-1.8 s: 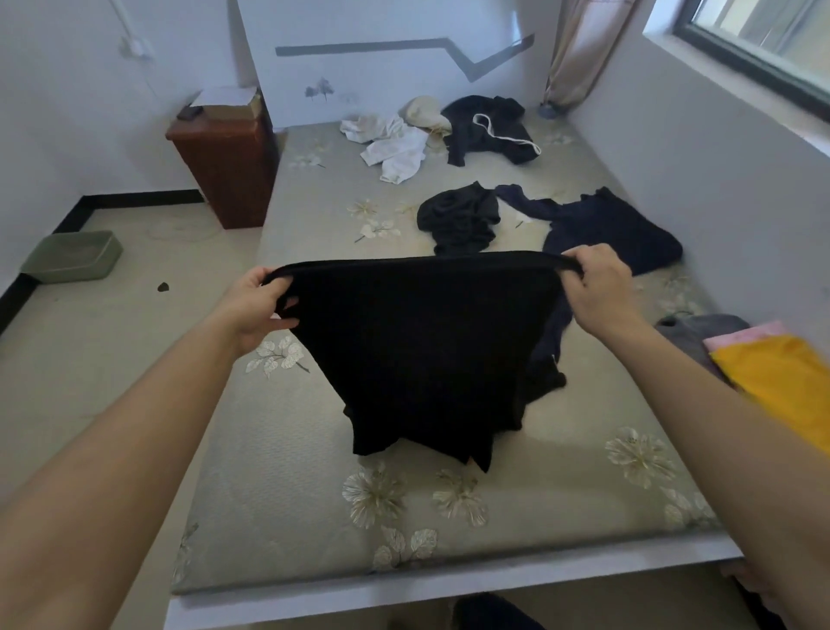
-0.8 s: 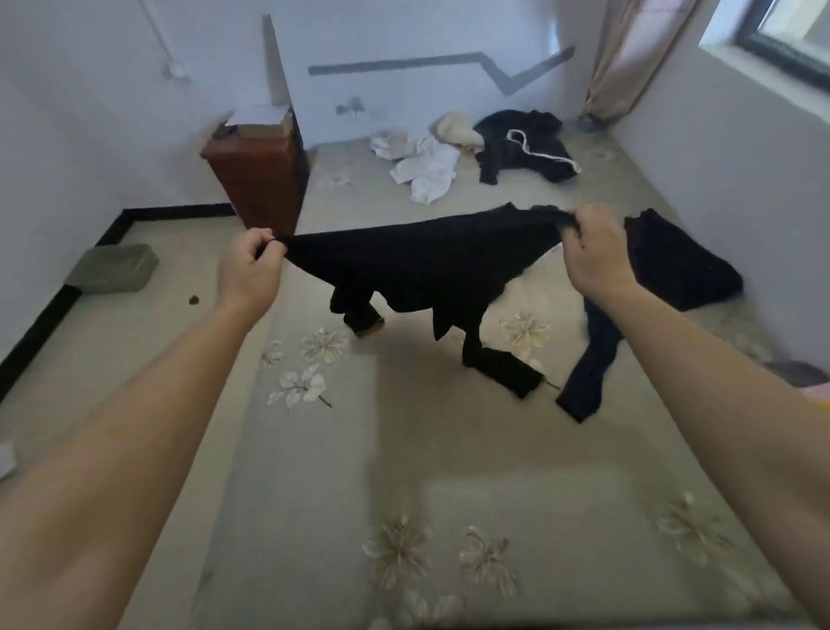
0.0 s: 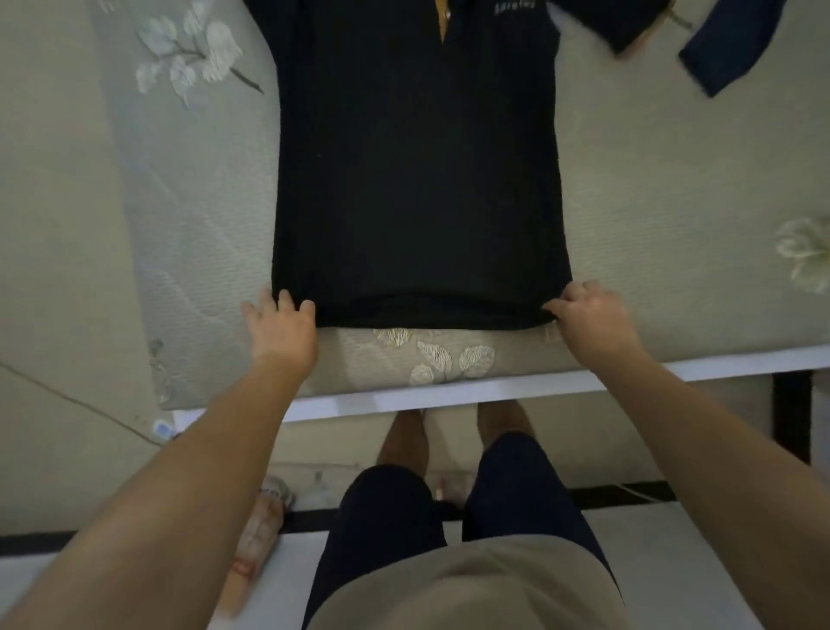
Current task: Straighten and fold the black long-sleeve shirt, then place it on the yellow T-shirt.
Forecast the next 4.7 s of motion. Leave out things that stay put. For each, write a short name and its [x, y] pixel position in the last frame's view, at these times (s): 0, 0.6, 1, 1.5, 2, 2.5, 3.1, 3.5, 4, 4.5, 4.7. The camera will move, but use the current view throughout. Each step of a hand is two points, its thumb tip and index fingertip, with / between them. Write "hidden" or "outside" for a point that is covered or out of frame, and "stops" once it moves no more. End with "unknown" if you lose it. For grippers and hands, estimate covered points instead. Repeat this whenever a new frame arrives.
black long-sleeve polo shirt: [419, 130] [417, 186] [419, 191] [432, 141] [435, 132] [438, 130] [441, 138] [436, 142] [436, 140] [440, 106] [451, 106]
left hand: [301, 340]/[302, 312] [294, 354]/[292, 338] [370, 321]/[347, 277] [456, 148]/[450, 87] [514, 131]/[501, 60] [514, 132]/[503, 57] [522, 38]/outside [474, 16]/outside [476, 19]/outside [608, 43]/outside [646, 88]/[637, 37]
right hand: [575, 333]/[561, 316] [558, 359]/[556, 333] [491, 341]/[495, 293] [578, 124]/[604, 107] [700, 7]/[672, 9] [580, 23]/[585, 0] [564, 52]/[567, 12] [587, 38]/[637, 2] [577, 40]/outside [723, 37]/[733, 50] outside

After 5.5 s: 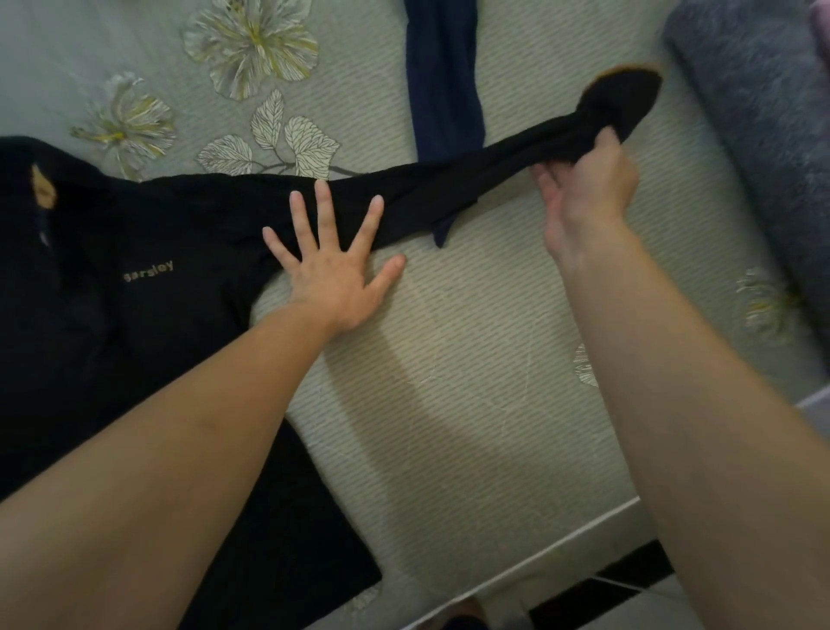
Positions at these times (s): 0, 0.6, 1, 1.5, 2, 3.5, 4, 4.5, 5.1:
black long-sleeve polo shirt: [117, 370] [35, 480] [100, 447] [99, 447] [83, 438] outside [82, 429] [117, 412] [132, 404]
left hand: [404, 256]/[375, 195] [55, 367]/[14, 324] outside outside outside outside outside [36, 377]/outside outside
right hand: [593, 135]/[574, 128] [194, 53]/[178, 55] outside [99, 333]/[93, 279] [83, 354]/[80, 303] outside [233, 300]/[203, 257] [141, 342]/[158, 263] [60, 219]/[62, 213]

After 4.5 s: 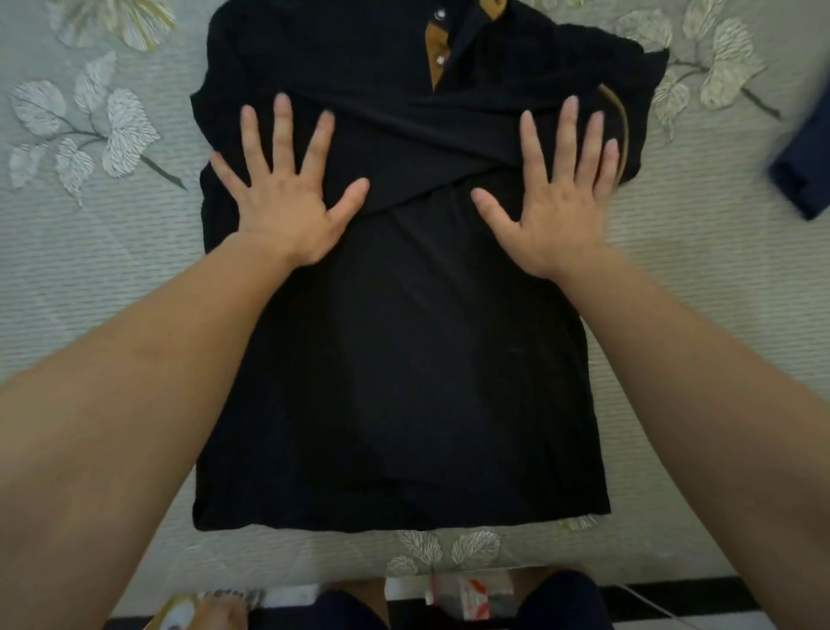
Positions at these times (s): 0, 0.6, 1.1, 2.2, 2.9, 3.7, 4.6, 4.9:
black long-sleeve polo shirt: [409, 253] [414, 252] [410, 251] [403, 294] [415, 422] [466, 572] [438, 239] [445, 238]
left hand: [363, 185]/[324, 119] outside [350, 49]/[334, 14] [282, 428]/[247, 441] [252, 583]/[261, 556] [73, 582]/[104, 531] [214, 95]/[222, 110] [384, 230]/[342, 155]
right hand: [479, 193]/[530, 119] [475, 29]/[478, 24] [466, 25]/[475, 5] [533, 429]/[574, 438] [597, 591]/[603, 554] outside [661, 102]/[639, 115] [499, 230]/[505, 178]

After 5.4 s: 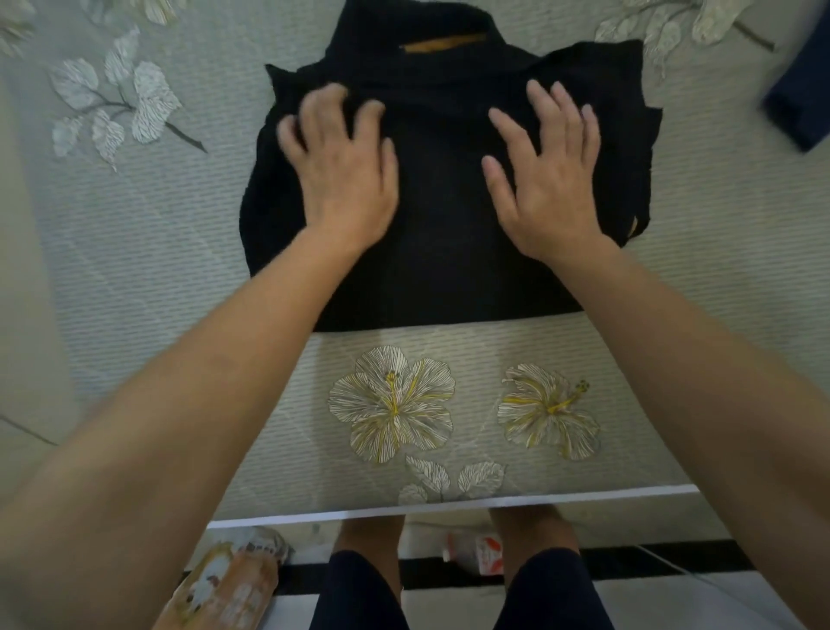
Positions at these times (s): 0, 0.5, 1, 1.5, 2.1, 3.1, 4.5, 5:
black long-sleeve polo shirt: [447, 188] [441, 174] [453, 177] [452, 165] [468, 214] [476, 229] [351, 210] [364, 194]
left hand: [386, 146]/[368, 102] [365, 35]/[327, 7] [450, 100]/[434, 46] [506, 305]/[493, 199] [498, 325]/[506, 269] [557, 155]/[592, 137] [335, 201]/[309, 212] [341, 188]/[323, 134]
right hand: [492, 157]/[504, 111] [497, 106]/[556, 34] [534, 93]/[553, 50] [613, 159]/[687, 168] [603, 270]/[605, 247] [579, 290]/[601, 261] [378, 281]/[402, 272] [380, 204]/[408, 125]

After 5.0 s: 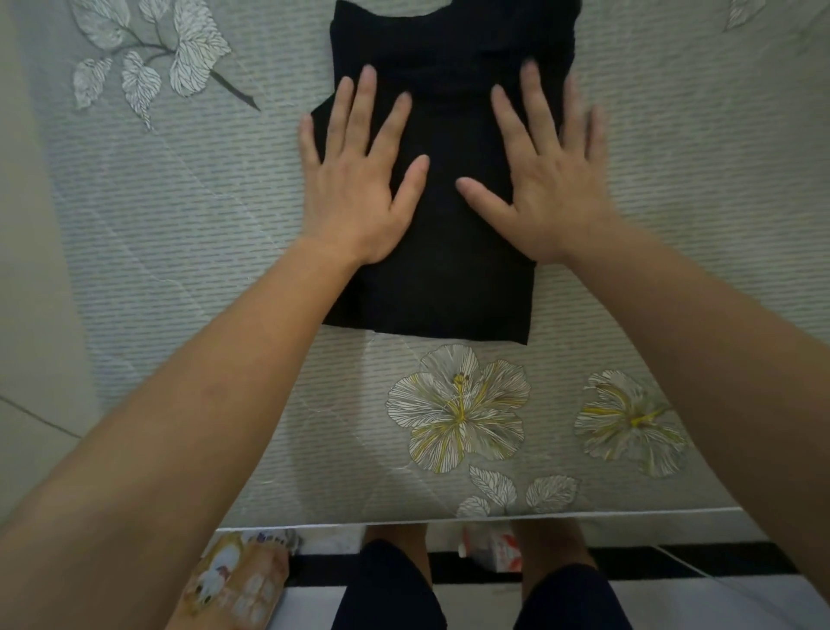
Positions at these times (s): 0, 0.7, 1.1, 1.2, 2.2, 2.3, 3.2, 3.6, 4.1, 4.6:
black long-sleeve polo shirt: [444, 169] [442, 174] [458, 173] [449, 170] hidden hidden hidden hidden outside outside
left hand: [420, 159]/[401, 94] [299, 248]/[292, 283] [306, 172]/[326, 198] [308, 156]/[325, 185] unknown
right hand: [464, 181]/[504, 88] [320, 96]/[328, 6] [342, 57]/[376, 50] [371, 29]/[404, 33] unknown

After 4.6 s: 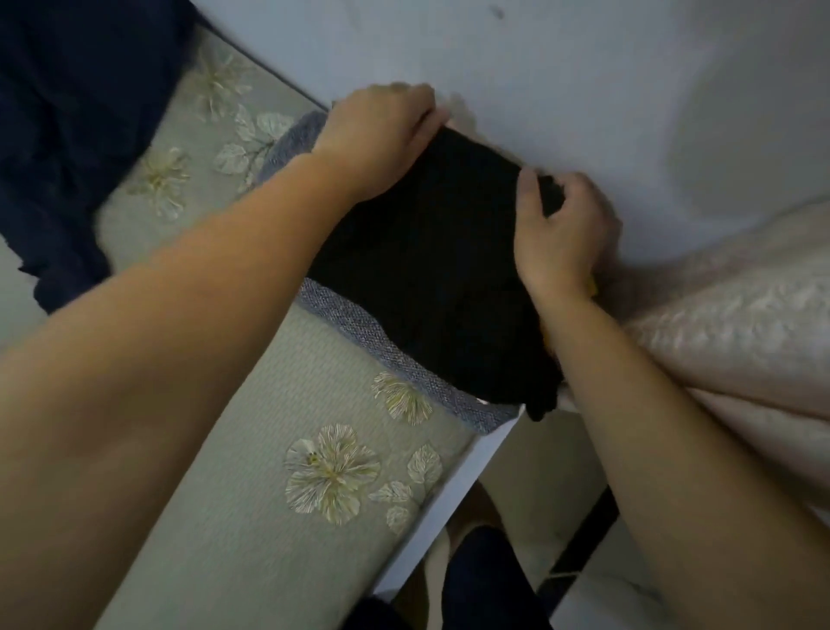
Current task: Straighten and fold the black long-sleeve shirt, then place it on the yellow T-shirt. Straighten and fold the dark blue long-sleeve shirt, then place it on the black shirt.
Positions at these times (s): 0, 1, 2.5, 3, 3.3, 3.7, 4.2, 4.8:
black long-sleeve polo shirt: [434, 260] [440, 247] [441, 196] [441, 196] [441, 196] [441, 196] hidden hidden
dark blue long-sleeve shirt: [71, 110] [71, 110] [71, 110] [71, 110] [71, 110] [132, 249] [134, 376] [172, 279]
left hand: [442, 104]/[416, 112] [421, 205]/[419, 168] unknown
right hand: [535, 168]/[532, 185] [425, 276]/[461, 226] unknown

